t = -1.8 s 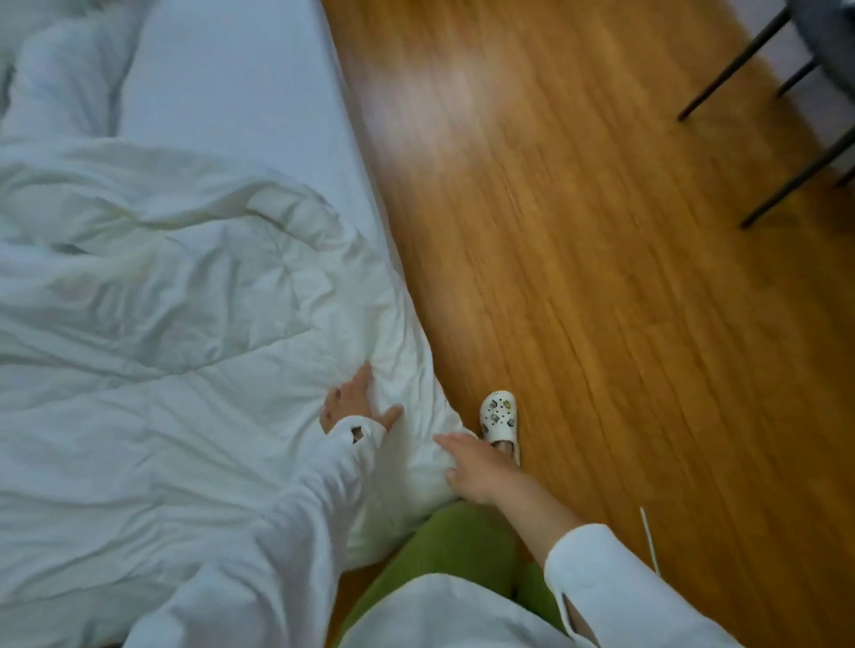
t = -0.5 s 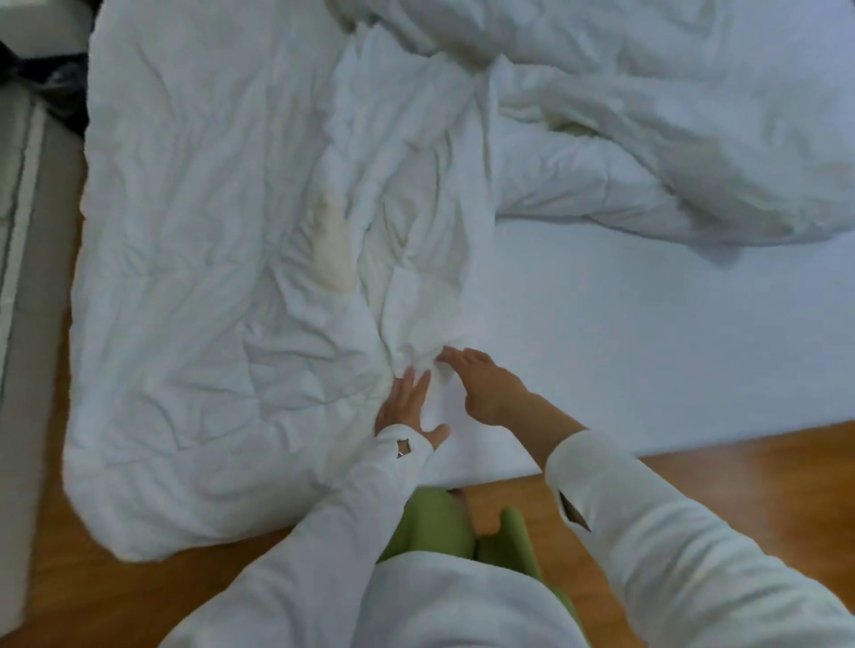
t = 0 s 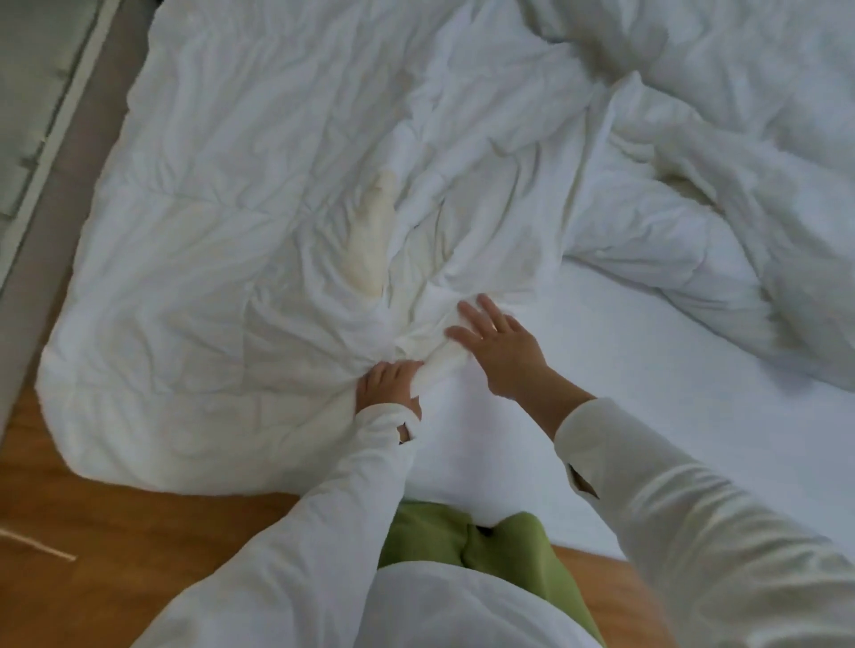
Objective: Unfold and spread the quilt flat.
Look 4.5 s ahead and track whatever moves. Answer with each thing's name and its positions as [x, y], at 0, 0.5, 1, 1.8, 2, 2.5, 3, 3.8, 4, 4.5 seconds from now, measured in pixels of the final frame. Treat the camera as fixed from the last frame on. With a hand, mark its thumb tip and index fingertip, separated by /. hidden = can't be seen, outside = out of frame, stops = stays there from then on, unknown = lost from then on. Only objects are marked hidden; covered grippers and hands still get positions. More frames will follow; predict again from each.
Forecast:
white quilt: [414, 174] [478, 185] [506, 239] [562, 202] [559, 205] [620, 253] [642, 301] outside outside outside
left hand: [414, 390]/[415, 354] [411, 462]/[392, 455] [441, 515]/[422, 467] [723, 375]/[671, 323] [679, 344]/[653, 333] [673, 482]/[637, 476] [758, 508]/[729, 487] outside outside outside
right hand: [491, 363]/[453, 324] [496, 407]/[514, 401] [602, 502]/[575, 450] [722, 326]/[688, 286] [740, 276]/[721, 263] [745, 496]/[715, 475] outside outside outside outside

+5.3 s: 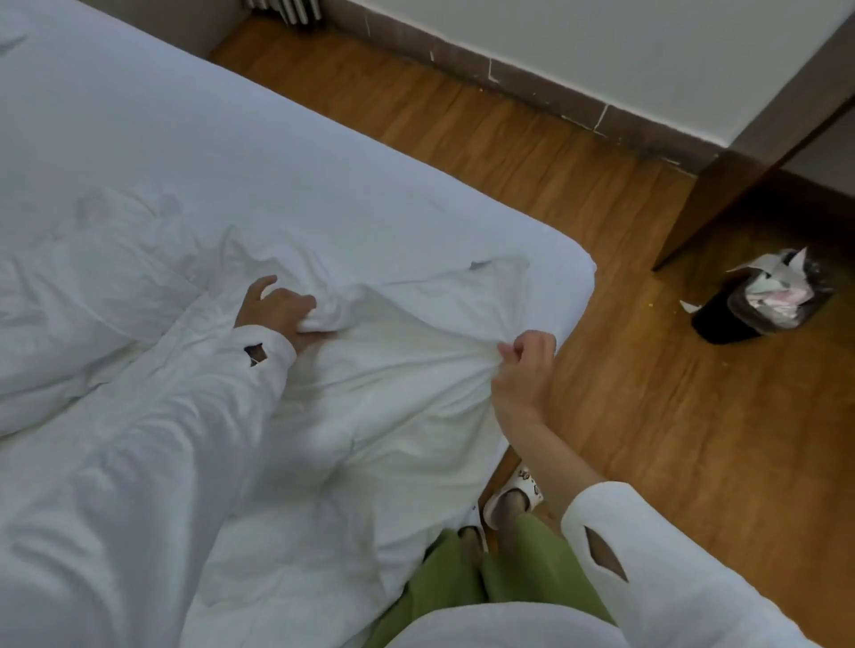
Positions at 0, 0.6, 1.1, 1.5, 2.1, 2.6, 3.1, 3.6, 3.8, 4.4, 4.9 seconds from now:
white quilt: [120, 381] [213, 267] [452, 341] [369, 272] [367, 245] [318, 204] [261, 285] [255, 299] [259, 254] [234, 227] [206, 259]
left hand: [334, 328]/[313, 324] [339, 326]/[337, 284] [489, 168]/[501, 161] [505, 220]/[469, 192] [514, 220]/[460, 195] [442, 178]/[415, 185] [399, 172]/[363, 214] [362, 207]/[360, 224] [347, 167]/[349, 186] [347, 131]/[339, 151] [237, 98]/[207, 132]
right hand: [512, 350]/[509, 355] [453, 328]/[463, 295] [599, 247]/[606, 251] [558, 247]/[553, 226] [553, 216]/[536, 219] [468, 148]/[440, 157] [377, 152]/[354, 173] [294, 189]/[299, 200] [287, 167]/[287, 178] [305, 95]/[298, 121] [197, 127]/[162, 133]

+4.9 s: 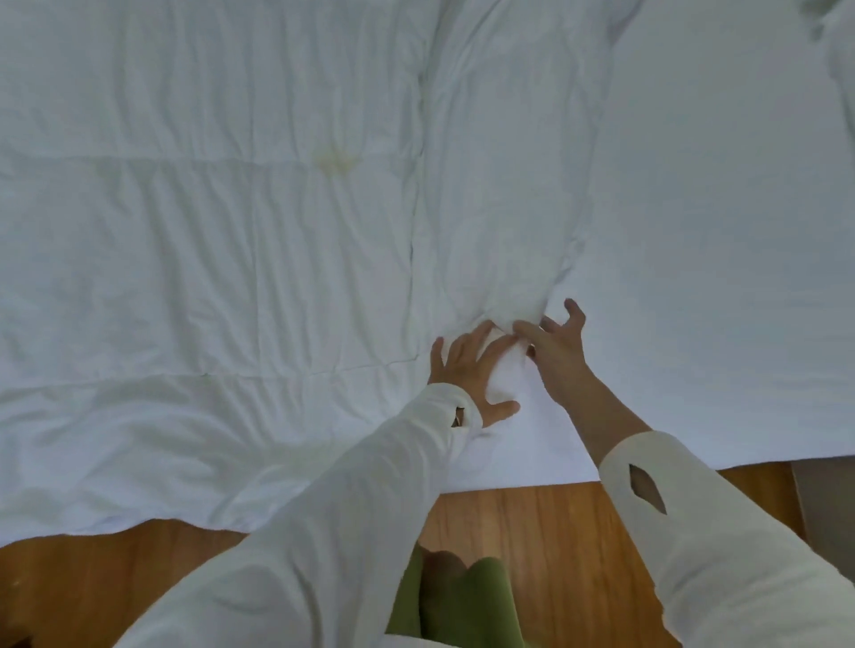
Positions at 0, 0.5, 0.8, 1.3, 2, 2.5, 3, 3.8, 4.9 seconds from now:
white quilt: [294, 147] [301, 71] [313, 54] [310, 18] [339, 51] [500, 43] [548, 99] [614, 64] outside
left hand: [515, 406]/[506, 333] [424, 229]/[416, 177] [399, 230]/[396, 198] [432, 220]/[409, 192] [430, 227]/[419, 219] [628, 353]/[611, 344] [633, 424]/[606, 393] [751, 270]/[758, 251] [627, 109]/[610, 96]
right hand: [513, 324]/[558, 297] [450, 246]/[409, 200] [477, 207]/[427, 191] [438, 197]/[413, 138] [514, 215]/[500, 193] [712, 342]/[696, 344] [729, 438]/[698, 389] [791, 293]/[767, 254] [666, 114]/[656, 118]

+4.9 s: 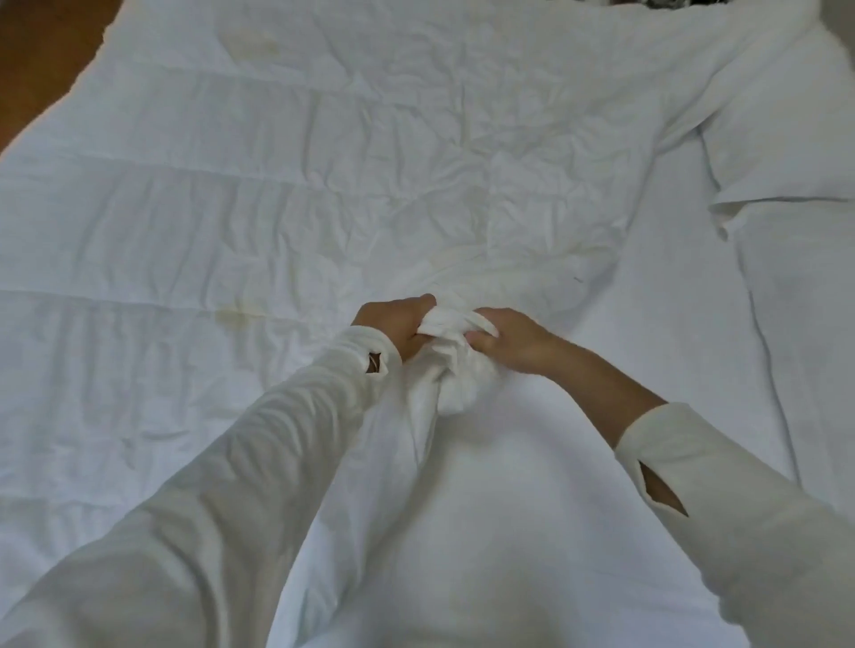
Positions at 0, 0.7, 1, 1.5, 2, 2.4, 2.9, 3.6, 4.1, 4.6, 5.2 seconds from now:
white quilt: [334, 187] [337, 161] [389, 205] [512, 377] [578, 307] [616, 277] [778, 298] outside outside outside [800, 192]
left hand: [432, 323]/[426, 308] [463, 267]/[464, 234] [601, 444]/[592, 401] outside/[637, 603] [724, 461]/[720, 433] [678, 429]/[664, 375] [830, 434]/[849, 412] outside outside outside outside
right hand: [462, 333]/[464, 331] [567, 317]/[586, 283] [730, 477]/[702, 428] outside/[705, 619] [752, 495]/[748, 470] [672, 431]/[687, 382] outside outside outside outside outside

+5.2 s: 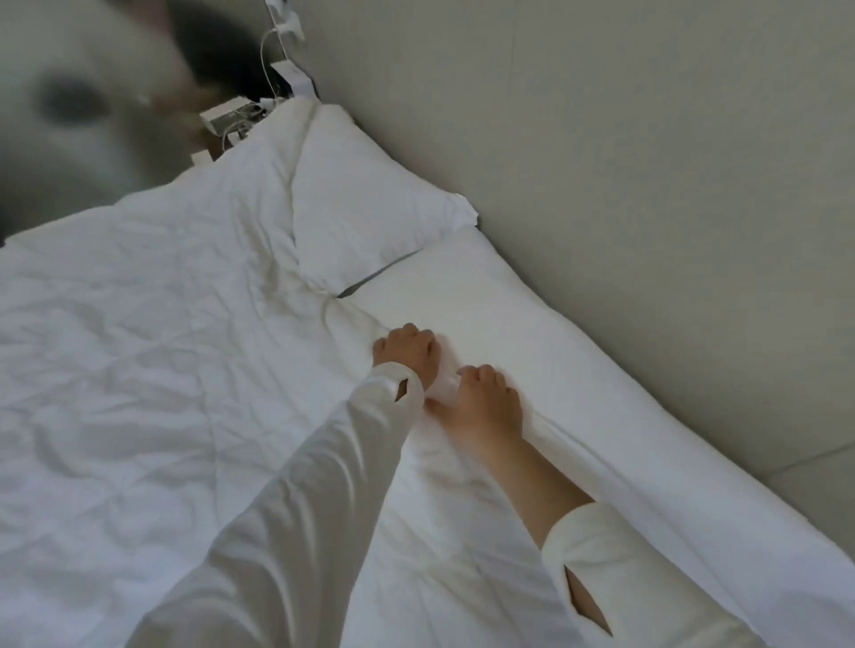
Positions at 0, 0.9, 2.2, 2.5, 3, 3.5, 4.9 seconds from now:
white quilt: [174, 401] [213, 336] [269, 618] outside outside outside outside
left hand: [429, 339]/[424, 340] [435, 301]/[398, 301] outside/[615, 640] outside outside outside outside
right hand: [424, 398]/[459, 376] [451, 378]/[476, 368] outside outside outside outside outside

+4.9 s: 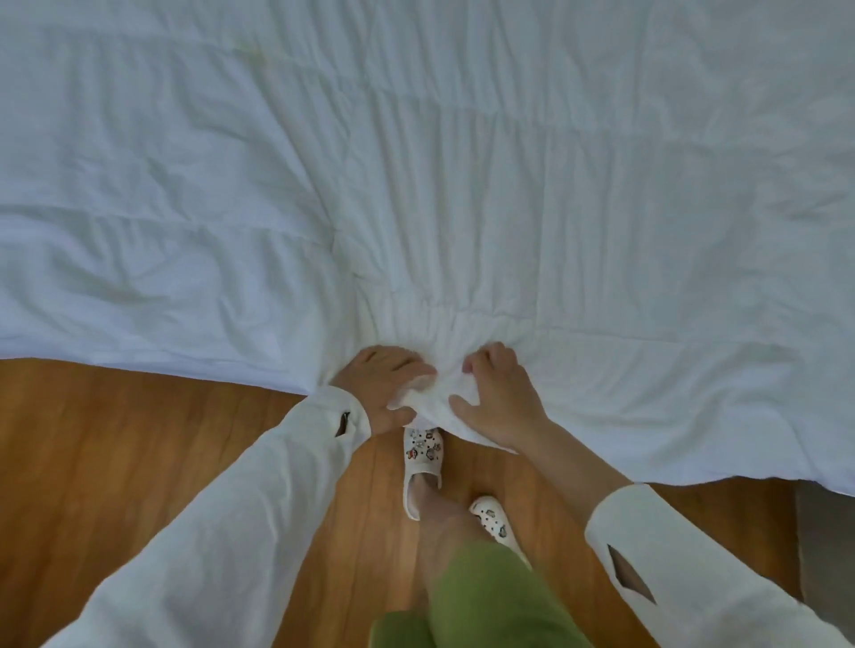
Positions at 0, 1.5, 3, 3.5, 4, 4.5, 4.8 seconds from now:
white quilt: [414, 147] outside outside outside outside outside outside
left hand: [411, 409]/[429, 366] outside outside outside outside outside outside
right hand: [448, 398]/[467, 369] outside/[0, 276] outside outside outside outside outside

